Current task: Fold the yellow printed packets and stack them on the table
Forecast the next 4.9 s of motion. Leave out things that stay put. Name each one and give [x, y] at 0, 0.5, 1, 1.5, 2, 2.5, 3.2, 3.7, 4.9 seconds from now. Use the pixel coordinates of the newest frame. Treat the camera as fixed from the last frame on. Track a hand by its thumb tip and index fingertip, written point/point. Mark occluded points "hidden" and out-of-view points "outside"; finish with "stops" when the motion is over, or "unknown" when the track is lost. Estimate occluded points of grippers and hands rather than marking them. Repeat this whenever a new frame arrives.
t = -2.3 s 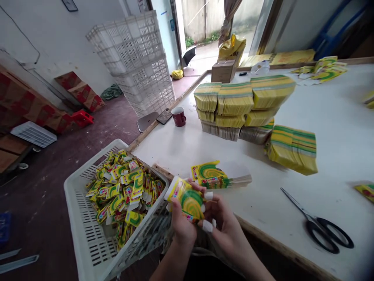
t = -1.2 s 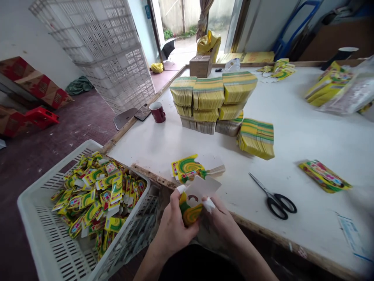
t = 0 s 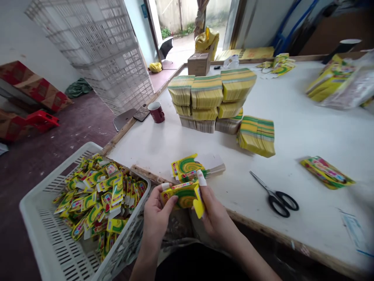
yellow printed packet: [182, 195] [182, 199] [184, 199] [186, 200] [189, 196] [190, 196] [174, 192] hidden [95, 256]
yellow printed packet: [188, 166] [188, 166] [188, 166] [188, 166] [188, 166] [188, 166] [188, 166] [189, 163] [184, 212]
left hand: [177, 194]/[171, 185] [177, 195]/[170, 187] [178, 192]/[170, 185] [178, 194]/[170, 188] [178, 195]/[171, 189] [179, 196]/[173, 191] [159, 191]/[155, 186] [129, 188]/[120, 185] [185, 240]/[178, 182]
right hand: [200, 204]/[201, 178] [197, 203]/[188, 191] [201, 205]/[192, 202] [202, 205]/[192, 202] [199, 200]/[204, 170] [200, 198]/[205, 169] [192, 200]/[192, 179] [204, 169]/[197, 160] [197, 216]/[185, 218]

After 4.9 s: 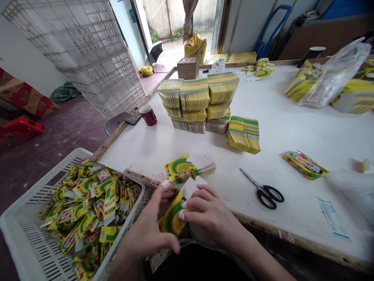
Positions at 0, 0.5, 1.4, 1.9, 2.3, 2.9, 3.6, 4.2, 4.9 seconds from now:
yellow printed packet: [177, 212] [187, 207] [176, 194] [173, 195] [175, 197] [176, 199] [179, 199] [178, 198] [129, 228]
left hand: [178, 239]/[171, 183] [191, 220]/[183, 194] [168, 192]/[156, 182] [171, 192]/[161, 181] [172, 193]/[163, 183] [174, 193]/[164, 184] [175, 195]/[166, 186] [173, 196]/[166, 188] [129, 191]/[119, 189]
right hand: [190, 214]/[178, 218] [188, 197]/[179, 192] [199, 198]/[190, 183] [188, 199]/[182, 188] [191, 203]/[184, 197] [197, 202]/[184, 201] [191, 203]/[193, 178] [195, 191]/[189, 179] [199, 171]/[190, 160]

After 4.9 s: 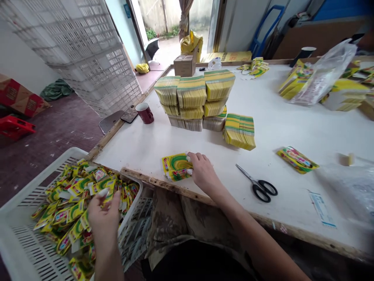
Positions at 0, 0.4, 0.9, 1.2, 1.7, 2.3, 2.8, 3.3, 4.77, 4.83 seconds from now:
yellow printed packet: [129, 227] [83, 259] stops
yellow printed packet: [178, 163] [151, 199] [172, 196] [179, 205] [186, 208] [177, 191] [171, 196] [170, 192] [76, 224] [76, 224]
left hand: [125, 191]/[114, 189] [126, 211]/[151, 183] [150, 200]/[155, 188] [187, 231]/[174, 186] [188, 220]/[184, 195] [173, 192]/[164, 183] [168, 191]/[162, 183] [166, 187]/[158, 181] unknown
right hand: [195, 168]/[186, 158] [164, 217]/[166, 188] [190, 195]/[181, 197] [184, 213]/[174, 211] [183, 196]/[177, 182] [198, 192]/[191, 175] [192, 198]/[181, 191] [190, 196]/[179, 191] [197, 169]/[187, 158] [197, 170]/[188, 158]

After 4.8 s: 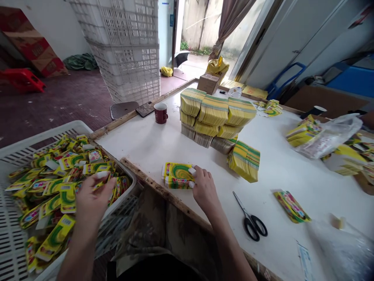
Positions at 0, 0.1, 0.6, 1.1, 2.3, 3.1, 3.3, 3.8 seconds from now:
yellow printed packet: [179, 171] [179, 171] [149, 202] [165, 199] [178, 210] [174, 197] [169, 199] [169, 202]
right hand: [197, 183]/[190, 169] [197, 184]/[192, 169] [163, 224]/[173, 205] [173, 214]/[176, 210] [183, 211]/[172, 203] [189, 205]/[193, 183] [184, 210]/[182, 192] [183, 212]/[176, 199]

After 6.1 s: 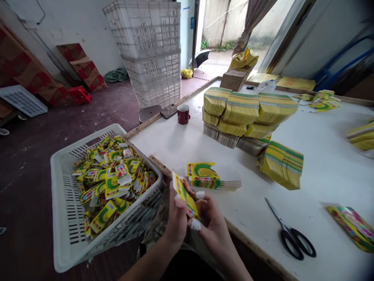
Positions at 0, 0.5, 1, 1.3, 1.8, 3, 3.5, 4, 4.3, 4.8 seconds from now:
yellow printed packet: [185, 196] [199, 204] [208, 213] [204, 210] [200, 196] [202, 202] [164, 184] [124, 166] stops
yellow printed packet: [203, 171] [203, 171] [203, 171] [203, 171] [203, 171] [203, 171] [203, 171] [175, 192] [187, 194] [199, 204]
right hand: [189, 219]/[196, 197] [220, 210]/[207, 206] [218, 204]/[205, 191] [204, 215]/[204, 190] [215, 207]/[216, 189] [220, 196]/[213, 184] [223, 182]/[215, 168] [190, 213]/[196, 193] [193, 214]/[197, 197] [217, 213]/[203, 209]

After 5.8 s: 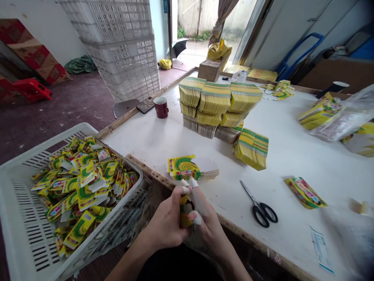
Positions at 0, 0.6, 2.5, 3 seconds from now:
yellow printed packet: [188, 209] [180, 196] hidden hidden
yellow printed packet: [183, 165] [183, 165] [183, 165] [160, 186]
left hand: [186, 223]/[190, 192] [177, 194]/[170, 187] unknown
right hand: [188, 209]/[184, 182] [196, 200]/[202, 180] [200, 174]/[193, 162] [176, 198]/[181, 182]

